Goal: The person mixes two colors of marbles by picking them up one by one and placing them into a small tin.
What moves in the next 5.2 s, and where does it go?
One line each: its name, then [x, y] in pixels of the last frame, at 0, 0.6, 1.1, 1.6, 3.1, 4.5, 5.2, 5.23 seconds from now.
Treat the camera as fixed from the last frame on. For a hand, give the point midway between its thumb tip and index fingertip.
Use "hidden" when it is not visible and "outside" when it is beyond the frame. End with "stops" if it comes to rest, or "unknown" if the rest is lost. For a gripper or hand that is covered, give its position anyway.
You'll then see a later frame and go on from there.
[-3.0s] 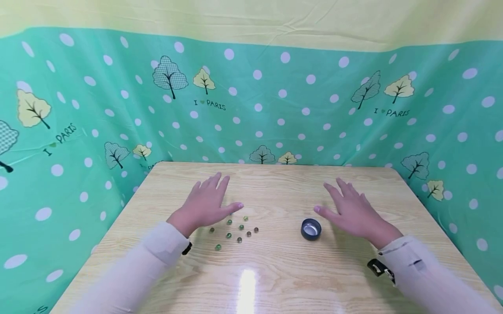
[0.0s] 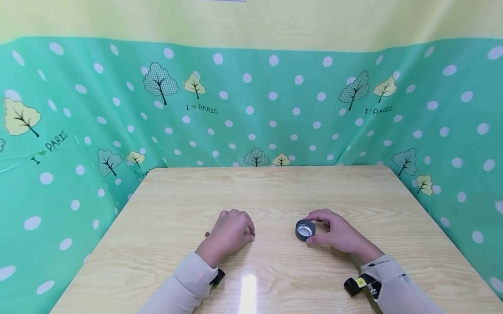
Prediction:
brown glass marble: [253, 234] [253, 233] [259, 228] [270, 226] [292, 228] [301, 232] hidden hidden
left hand: [251, 239] [251, 238] [256, 231] [267, 228] [290, 230] [300, 234] stops

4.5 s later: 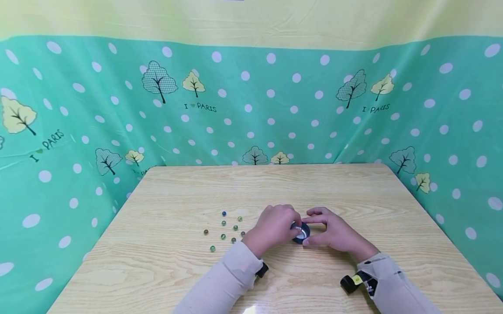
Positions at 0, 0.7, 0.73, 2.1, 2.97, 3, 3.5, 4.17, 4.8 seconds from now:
left hand: [298, 231] [298, 233] [298, 233] [266, 232] [243, 230] [242, 231] [240, 235] stops

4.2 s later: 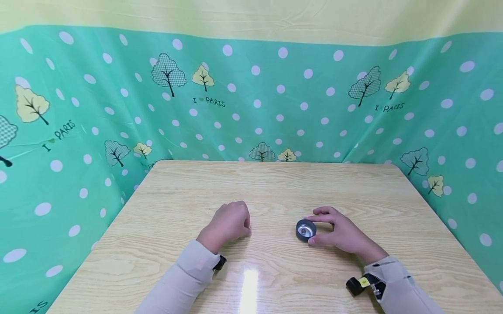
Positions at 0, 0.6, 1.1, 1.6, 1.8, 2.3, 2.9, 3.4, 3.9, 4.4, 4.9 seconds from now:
brown glass marble: [249, 232] [250, 232] [253, 227] [263, 223] [267, 223] [284, 217] [301, 215] [308, 223] [308, 227] hidden hidden
left hand: [243, 234] [245, 233] [249, 230] [259, 227] [264, 226] [281, 221] [301, 218] [308, 224] [308, 228] [308, 231] [306, 235]

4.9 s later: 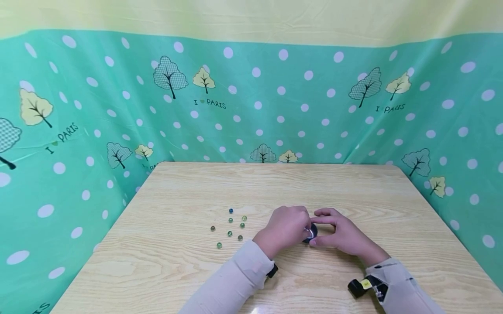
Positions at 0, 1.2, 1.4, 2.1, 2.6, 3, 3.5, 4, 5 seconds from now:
left hand: [307, 236] [307, 237] [307, 237] [306, 236] [296, 231] [287, 230] [276, 230] [265, 224] [250, 217]

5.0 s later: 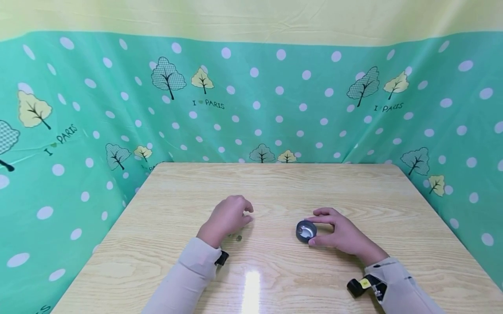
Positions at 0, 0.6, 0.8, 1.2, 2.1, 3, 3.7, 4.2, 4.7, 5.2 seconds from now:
light green glass marble: [244, 218] [244, 218] [246, 216] [245, 217] [254, 225] [260, 225] [268, 224] [275, 222] [282, 221] [290, 220]
left hand: [249, 217] [247, 220] [246, 221] [244, 222] [247, 218] [259, 232] [264, 230] [272, 225] [281, 223] [289, 223]

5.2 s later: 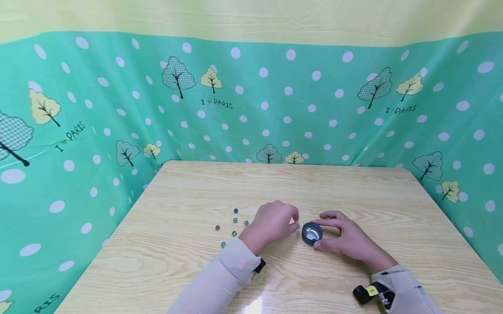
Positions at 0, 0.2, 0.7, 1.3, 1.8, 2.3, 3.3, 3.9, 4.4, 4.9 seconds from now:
light green glass marble: [297, 222] [301, 223] [306, 225] [310, 230] hidden hidden hidden hidden hidden hidden
left hand: [296, 225] [299, 225] [305, 226] [309, 232] [310, 233] [310, 234] [306, 233] [299, 228] [249, 206] [229, 205]

